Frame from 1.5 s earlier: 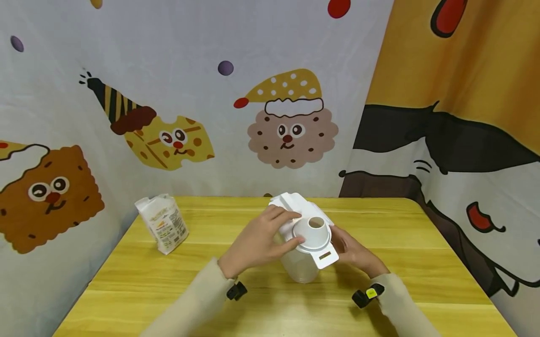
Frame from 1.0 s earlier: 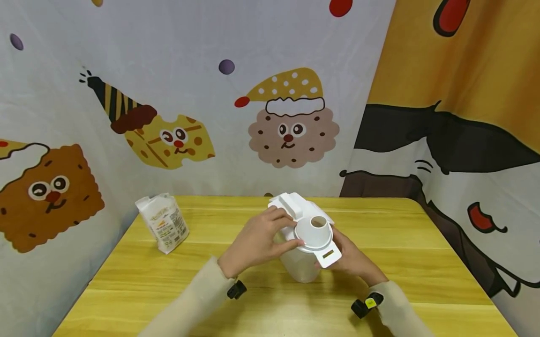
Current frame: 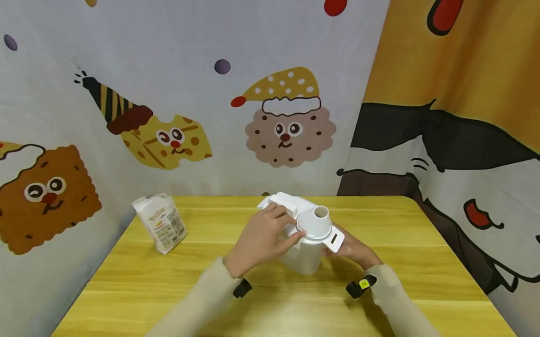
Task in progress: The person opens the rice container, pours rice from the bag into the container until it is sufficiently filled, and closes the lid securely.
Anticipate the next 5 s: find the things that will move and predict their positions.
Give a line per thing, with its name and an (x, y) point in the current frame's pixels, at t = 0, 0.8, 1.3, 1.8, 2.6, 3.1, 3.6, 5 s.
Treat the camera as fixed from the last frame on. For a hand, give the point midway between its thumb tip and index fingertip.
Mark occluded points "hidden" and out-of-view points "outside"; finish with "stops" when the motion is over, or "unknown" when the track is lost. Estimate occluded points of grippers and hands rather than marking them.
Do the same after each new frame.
left hand: (301, 233) (292, 241) (288, 235) (289, 232) (289, 233) (284, 237) (286, 237) (294, 209)

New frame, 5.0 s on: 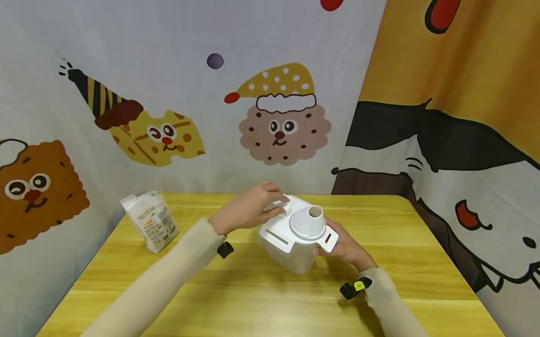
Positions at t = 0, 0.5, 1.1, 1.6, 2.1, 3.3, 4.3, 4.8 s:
white container lid with spout: (294, 218) (294, 218) (295, 216) (292, 212) (280, 204) (234, 200) (223, 232) (222, 242)
clear plastic container: (291, 251) (291, 252) (291, 251) (290, 248) (291, 242) (289, 235) stops
left hand: (288, 209) (287, 209) (286, 205) (282, 200) (267, 196) (224, 202) (215, 234) (214, 244)

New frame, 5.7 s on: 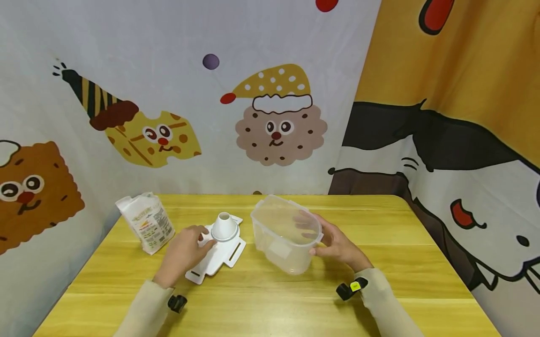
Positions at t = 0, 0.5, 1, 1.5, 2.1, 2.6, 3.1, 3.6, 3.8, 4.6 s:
left hand: (212, 239) (191, 217) (156, 200) (129, 198) (143, 214) (150, 221) (151, 224) (153, 227) (153, 227) (162, 224)

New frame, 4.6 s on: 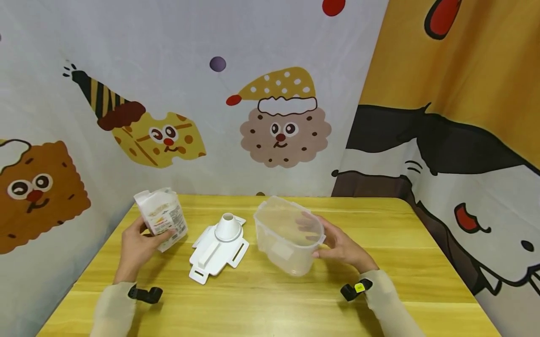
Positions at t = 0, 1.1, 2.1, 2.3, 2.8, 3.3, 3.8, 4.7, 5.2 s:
white rice bag: (163, 219) (177, 210) (189, 199) (194, 199) (204, 204) (212, 209) (220, 211) (229, 207) (234, 206)
left hand: (167, 223) (180, 218) (189, 211) (193, 211) (202, 217) (210, 222) (215, 223) (223, 213) (224, 211)
right hand: (310, 235) (317, 216) (254, 222) (241, 227) (228, 222) (227, 219) (227, 219) (232, 217) (237, 214)

